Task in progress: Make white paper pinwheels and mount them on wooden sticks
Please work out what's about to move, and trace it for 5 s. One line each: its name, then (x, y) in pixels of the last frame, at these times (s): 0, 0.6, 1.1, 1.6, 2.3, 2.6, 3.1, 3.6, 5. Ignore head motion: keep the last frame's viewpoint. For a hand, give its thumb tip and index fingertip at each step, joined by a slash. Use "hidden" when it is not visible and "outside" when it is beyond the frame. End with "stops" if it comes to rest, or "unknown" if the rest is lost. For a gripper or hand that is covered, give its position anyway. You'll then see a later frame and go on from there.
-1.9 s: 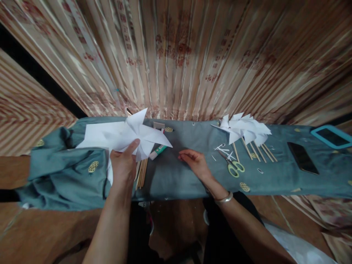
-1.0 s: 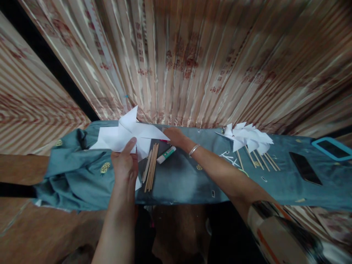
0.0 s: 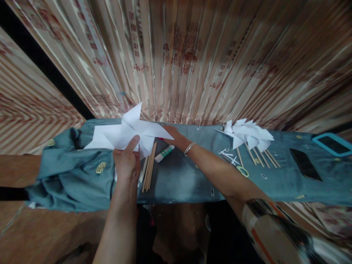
white paper pinwheel: (138, 133) (141, 133) (141, 133) (141, 133) (142, 133) (142, 134) (146, 134) (179, 142) (194, 144)
left hand: (140, 136)/(130, 131) (143, 136)/(133, 129) (144, 134)/(133, 131) (143, 136)/(133, 131) (145, 135)/(135, 131) (145, 136)/(135, 131) (150, 136)/(140, 132) (181, 142)/(174, 140) (197, 144)/(189, 142)

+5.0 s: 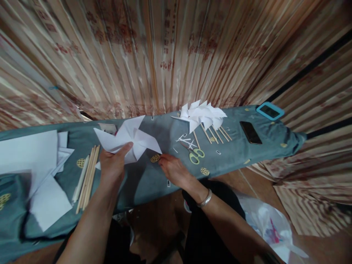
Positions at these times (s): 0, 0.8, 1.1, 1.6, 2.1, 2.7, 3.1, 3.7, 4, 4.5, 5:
white paper pinwheel: (132, 142) (134, 146) (131, 147) (136, 146) (150, 148) (150, 143) (149, 143) (154, 146) stops
small metal thumbtack: hidden hidden hidden (156, 170) (160, 163) (154, 155) (155, 152) (157, 151) stops
left hand: (134, 142)/(126, 140) (135, 148)/(127, 143) (134, 148)/(125, 144) (138, 147)/(130, 143) (153, 149)/(147, 145) (153, 145)/(149, 144) (152, 146)/(148, 142) (157, 149)/(153, 143) (158, 150)/(156, 145) (158, 150)/(155, 145) (159, 151)/(156, 148)
right hand: (163, 164)/(158, 167) (163, 170)/(159, 172) (161, 171)/(156, 172) (159, 171)/(155, 172) (163, 165)/(159, 166) (156, 157)/(152, 158) (159, 155)/(155, 156) (162, 154)/(159, 154) stops

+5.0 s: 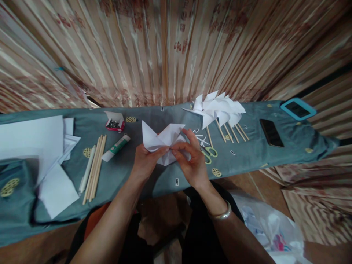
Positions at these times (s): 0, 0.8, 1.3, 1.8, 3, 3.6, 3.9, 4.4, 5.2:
white paper pinwheel: (166, 143) (165, 144) (166, 144) (165, 145) (166, 145) (165, 146) (166, 147) (165, 146) (172, 154)
small metal thumbtack: (170, 147) (170, 148) (170, 149) (169, 150) (169, 151) (169, 151) (170, 152) (170, 152) (174, 158)
left hand: (170, 148)/(166, 144) (170, 148)/(166, 144) (170, 149)/(165, 142) (170, 149)/(165, 141) (170, 151)/(166, 141) (169, 151)/(165, 140) (170, 153)/(166, 140) (171, 151)/(167, 140) (175, 158)/(170, 152)

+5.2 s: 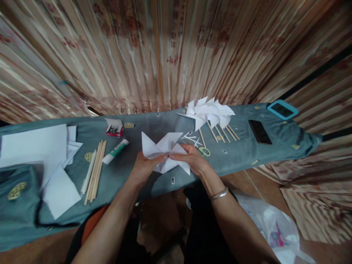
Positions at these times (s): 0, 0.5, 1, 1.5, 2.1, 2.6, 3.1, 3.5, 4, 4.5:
white paper pinwheel: (166, 153) (167, 152) (167, 153) (166, 155) (165, 157) (165, 158) stops
left hand: (169, 156)/(164, 152) (169, 156)/(164, 152) (169, 158)/(162, 153) (167, 159)/(161, 156) (167, 160)/(161, 155) (168, 161)/(161, 157) (166, 161)/(160, 160) (166, 163)/(159, 160) stops
right hand: (169, 157)/(168, 152) (172, 160)/(170, 154) (171, 160)/(169, 154) (171, 161)/(169, 156) (168, 162)/(168, 157) (168, 162)/(167, 156) (166, 162)/(165, 156) (166, 163)/(165, 158) stops

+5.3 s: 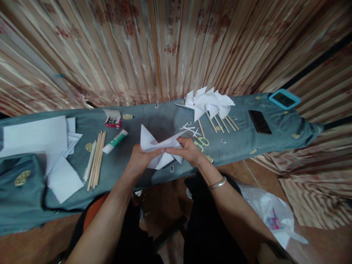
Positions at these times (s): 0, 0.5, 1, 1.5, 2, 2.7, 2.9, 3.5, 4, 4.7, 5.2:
white paper pinwheel: (163, 147) (163, 147) (162, 148) (162, 148) (163, 145) (161, 145) (161, 145) (160, 146) (159, 147) (158, 157) (160, 164)
wooden stick: hidden hidden hidden hidden hidden hidden hidden hidden (101, 159) (102, 149) (160, 159)
left hand: (166, 151)/(159, 147) (166, 151)/(160, 147) (165, 152)/(161, 147) (164, 152)/(159, 148) (162, 154)/(160, 148) (112, 146)/(111, 140) (114, 146)/(114, 140) (103, 143)/(104, 141) (102, 148)/(103, 149) (103, 146)/(103, 146) (163, 159)/(161, 160)
right hand: (165, 152)/(165, 148) (165, 151)/(165, 149) (165, 152)/(166, 149) (164, 152)/(165, 150) (164, 150)/(165, 147) (163, 148)/(164, 146) (163, 148)/(163, 146) (163, 148)/(163, 146) (161, 150)/(161, 148) (162, 160)/(162, 159) (174, 159)/(170, 162)

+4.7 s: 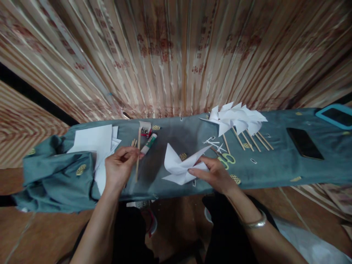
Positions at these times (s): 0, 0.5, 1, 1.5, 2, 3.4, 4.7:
white paper pinwheel: (184, 168) (188, 175) (200, 174) (199, 172) (200, 172) stops
wooden stick: (138, 154) (186, 170) (193, 176) (190, 178) (191, 178) (193, 176) (195, 175)
left hand: (140, 151)/(138, 151) (189, 171)/(186, 171) (195, 174)/(193, 171) (195, 178)/(188, 177) (198, 176)/(191, 169) (192, 175)/(190, 175) (198, 173)/(192, 176)
right hand: (188, 171)/(187, 170) (202, 173)/(197, 175) (218, 167)/(213, 166) (216, 165)/(213, 162) (215, 165)/(213, 163) (221, 168)/(211, 166) (212, 171)/(209, 167)

